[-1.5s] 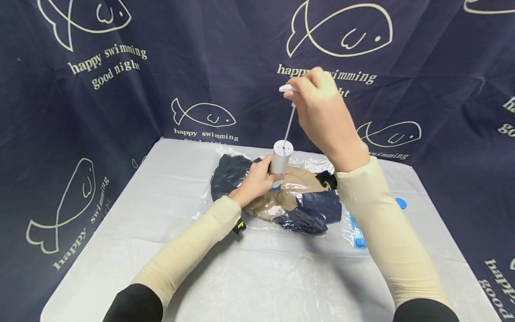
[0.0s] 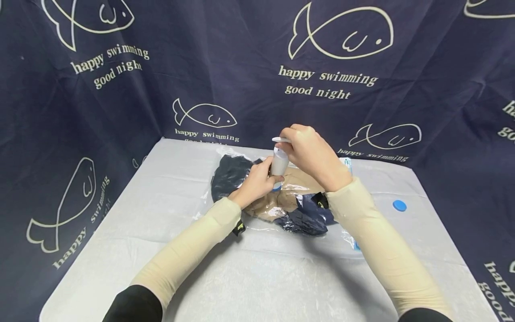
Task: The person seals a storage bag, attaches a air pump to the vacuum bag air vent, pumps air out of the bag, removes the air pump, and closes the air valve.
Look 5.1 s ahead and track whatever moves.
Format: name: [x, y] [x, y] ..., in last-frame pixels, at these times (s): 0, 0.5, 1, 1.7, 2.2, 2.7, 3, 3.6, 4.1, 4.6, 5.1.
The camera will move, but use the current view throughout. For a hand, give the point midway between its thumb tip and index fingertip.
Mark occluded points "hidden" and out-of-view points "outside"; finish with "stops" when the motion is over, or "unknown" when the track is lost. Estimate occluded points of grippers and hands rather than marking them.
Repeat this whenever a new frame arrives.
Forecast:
right hand: [284, 143] [291, 109] [305, 70] [283, 142] [288, 145] [292, 114] [298, 95] [303, 90] [286, 140] [290, 148] [292, 143]

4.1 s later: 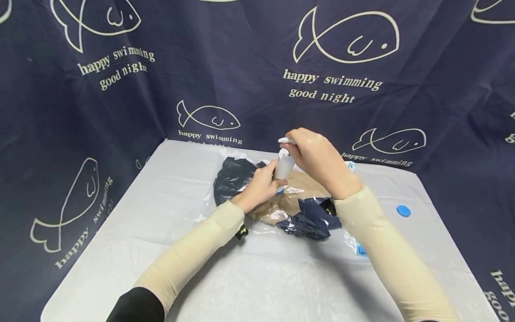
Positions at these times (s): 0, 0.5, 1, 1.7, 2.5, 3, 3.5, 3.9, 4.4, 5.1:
right hand: [290, 143] [293, 150] [296, 146] [300, 108] [305, 103] [293, 141] [292, 146] [295, 143] [305, 111] [296, 117]

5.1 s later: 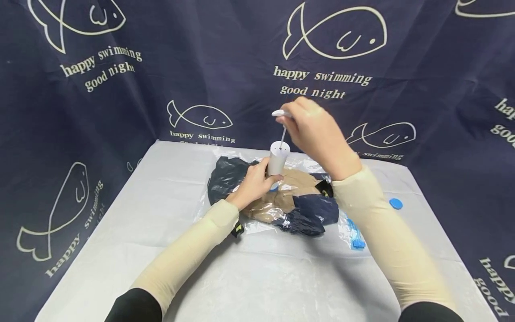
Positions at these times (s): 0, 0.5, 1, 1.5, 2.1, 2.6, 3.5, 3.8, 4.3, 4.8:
right hand: [287, 115] [281, 139] [285, 141] [280, 139] [281, 136] [284, 132] [294, 83] [285, 119] [282, 140] [283, 139]

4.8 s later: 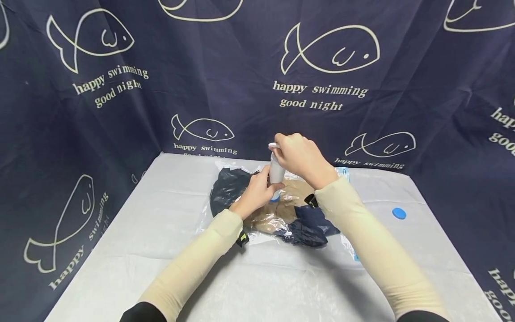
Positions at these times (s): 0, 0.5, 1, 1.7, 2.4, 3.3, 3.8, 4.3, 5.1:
right hand: [282, 149] [283, 127] [289, 90] [280, 139] [280, 151] stops

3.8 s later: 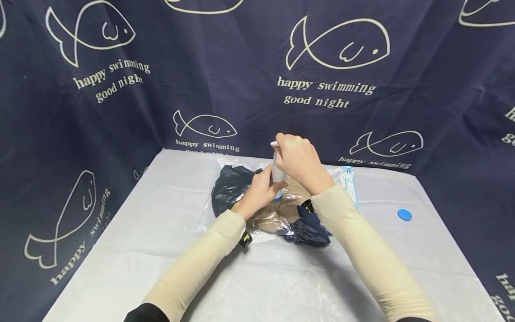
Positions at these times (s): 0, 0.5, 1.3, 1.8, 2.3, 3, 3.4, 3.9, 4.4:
right hand: [285, 148] [285, 149] [282, 148] [289, 122] [294, 86] [287, 136] [285, 149] [290, 148] [294, 123]

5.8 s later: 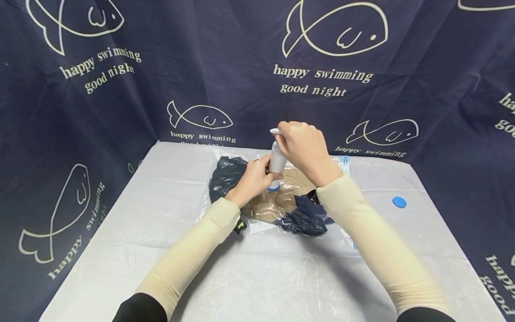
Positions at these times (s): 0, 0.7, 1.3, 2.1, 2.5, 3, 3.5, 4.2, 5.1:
right hand: [289, 136] [288, 134] [300, 80] [285, 134] [280, 139] [281, 140] [286, 140] [292, 103] [288, 119]

